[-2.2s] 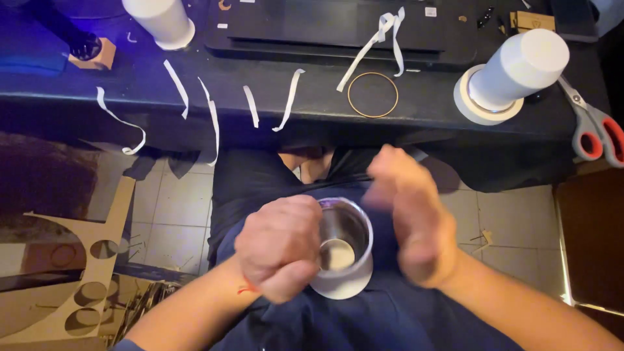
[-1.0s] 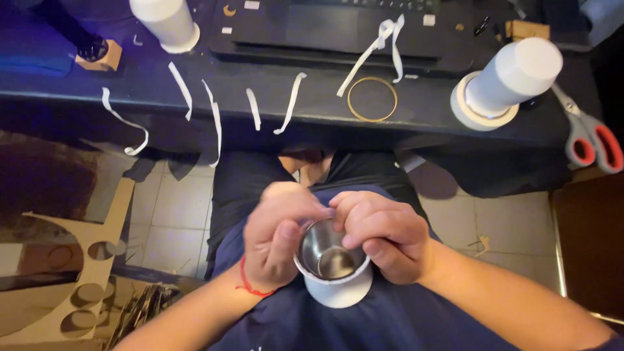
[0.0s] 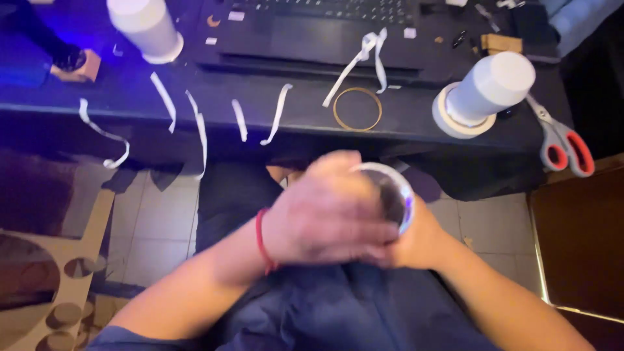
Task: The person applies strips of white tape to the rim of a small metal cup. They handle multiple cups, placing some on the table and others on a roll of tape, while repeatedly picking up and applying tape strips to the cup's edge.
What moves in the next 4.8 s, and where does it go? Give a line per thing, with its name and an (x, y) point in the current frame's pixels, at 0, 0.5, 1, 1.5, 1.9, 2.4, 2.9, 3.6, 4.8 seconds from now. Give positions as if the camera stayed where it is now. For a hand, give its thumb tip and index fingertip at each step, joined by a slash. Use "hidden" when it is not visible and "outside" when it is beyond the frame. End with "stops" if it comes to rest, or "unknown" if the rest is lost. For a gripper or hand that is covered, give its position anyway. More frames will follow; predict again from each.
white metal cup with steel interior: (382, 203) (384, 90) (371, 94) stops
long white tape strip: (349, 66) (349, 66) (349, 66) (385, 40) (396, 5) (462, 53) (456, 133) (466, 160) (497, 172)
curled white tape strip: (379, 60) (379, 60) (379, 60) (394, 37) (406, 23) (424, 23) (418, 149) (314, 98) (341, 128)
left hand: (376, 250)/(392, 228) (345, 77)/(327, 86) (349, 68)/(341, 71) (351, 68)/(345, 66) (342, 39)/(342, 48) (337, 37)/(359, 2) (364, 127)/(351, 128) (310, 114)/(307, 117) (326, 130)/(318, 126)
right hand: (380, 246)/(369, 174) (357, 124)/(392, 72) (359, 123)/(386, 78) (369, 55)/(375, 60) (403, 18)/(403, 20) (413, 43)/(417, 45) (408, 145)/(403, 153) (468, 187)/(443, 184) (478, 203)/(460, 194)

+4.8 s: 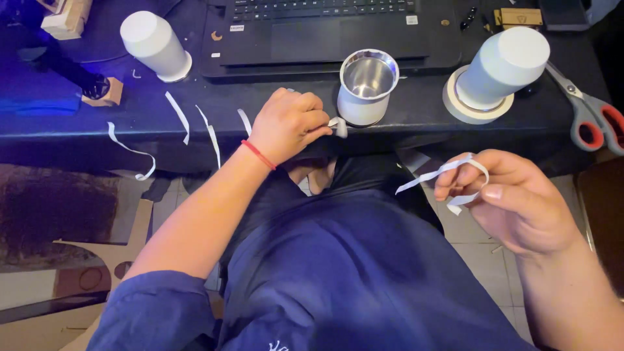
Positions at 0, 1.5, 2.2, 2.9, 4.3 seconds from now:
long white tape strip: (460, 162) (454, 171) (455, 170) (458, 171) (378, 171)
curled white tape strip: (337, 125) (320, 144) (305, 88) (250, 91) (240, 97)
left hand: (330, 128)/(322, 125) (307, 135)/(309, 123) (291, 102)/(282, 113) (241, 109)/(253, 80) (382, 171)/(368, 188)
right hand: (485, 192)/(465, 183) (483, 197)/(462, 189) (484, 195)/(465, 188) (486, 195)/(463, 189) (450, 138)/(402, 138)

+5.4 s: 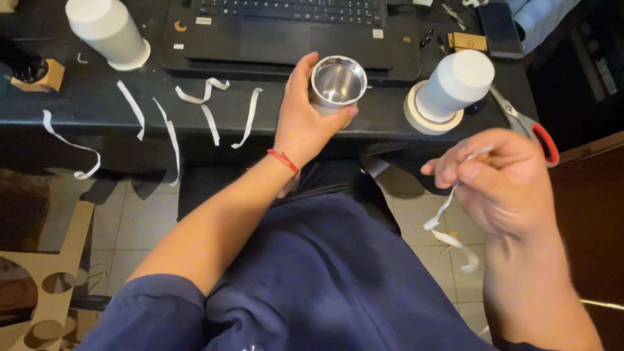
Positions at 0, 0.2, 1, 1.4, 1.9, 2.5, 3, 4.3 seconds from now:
white metal cup with steel interior: (335, 88) (332, 86) (326, 149) (333, 223) (326, 244) stops
long white tape strip: (444, 207) (446, 201) (424, 208) (382, 224) (374, 217) (358, 232) (344, 229) (343, 225)
left hand: (354, 113)/(316, 56) (349, 111)/(319, 60) (332, 191)/(315, 111) (352, 240)/(334, 158) (316, 211)/(335, 219) (323, 245)/(318, 243) (324, 246)/(312, 244) (321, 213)/(300, 233)
right hand: (463, 169)/(465, 157) (468, 168)/(467, 161) (452, 187)/(446, 180) (389, 207)/(392, 212) (383, 201)/(380, 203) (370, 231)/(382, 244) (358, 232)/(370, 246) (351, 225)/(372, 229)

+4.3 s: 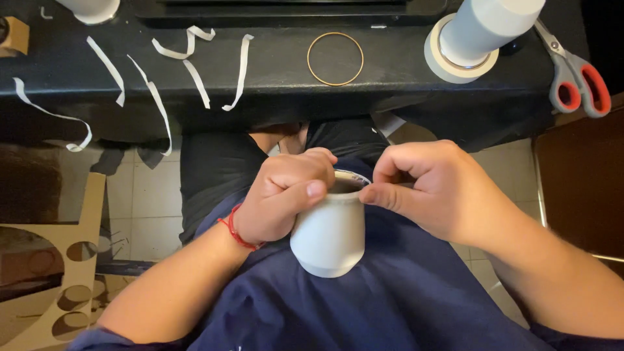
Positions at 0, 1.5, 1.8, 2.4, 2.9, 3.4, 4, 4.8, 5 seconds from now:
white metal cup with steel interior: (330, 224) (318, 222) (317, 223) (315, 214) (313, 214) (312, 215) (309, 203) (300, 210) (302, 209)
long white tape strip: (349, 197) (337, 199) (333, 201) (339, 189) (333, 188) (327, 188) (322, 191) stops
left hand: (322, 186)/(300, 208) (295, 187)/(283, 203) (294, 187)/(285, 204) (316, 182)/(287, 200) (302, 181)/(282, 202) (294, 178)/(282, 196) (300, 181)/(300, 191) (286, 187)/(270, 196) (285, 185)/(269, 194)
right hand: (359, 195)/(384, 199) (357, 202)/(340, 172) (352, 198)/(345, 194) (356, 196)/(339, 176) (350, 180)/(354, 185) (342, 187)/(356, 190) (341, 192)/(333, 191) (336, 187)/(312, 148) (332, 184)/(315, 135)

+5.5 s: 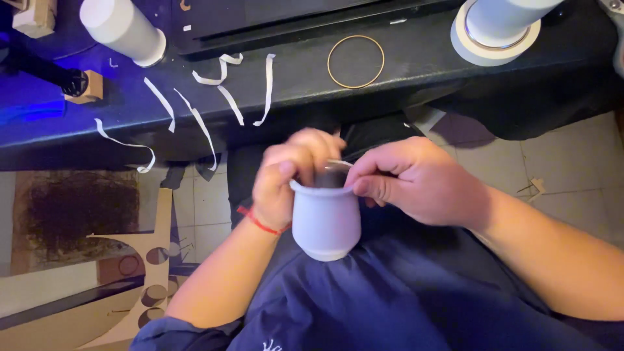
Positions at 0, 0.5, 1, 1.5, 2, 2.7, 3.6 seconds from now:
white metal cup with steel interior: (327, 213) (327, 209) (327, 210) (331, 217) (338, 224) (338, 242) (371, 249)
long white tape strip: (335, 192) (341, 186) (337, 184) (340, 183) (337, 201) (339, 216) (364, 213)
left hand: (289, 166)/(309, 188) (308, 168)/(302, 194) (307, 167)/(300, 191) (308, 164)/(313, 197) (304, 183)/(319, 194) (315, 220)/(332, 221) (319, 235)/(351, 222)
right hand: (355, 187)/(350, 194) (358, 183)/(337, 145) (356, 179)/(340, 143) (362, 175)/(349, 154) (356, 207)/(352, 198) (359, 219)/(366, 218) (394, 174)/(390, 211)

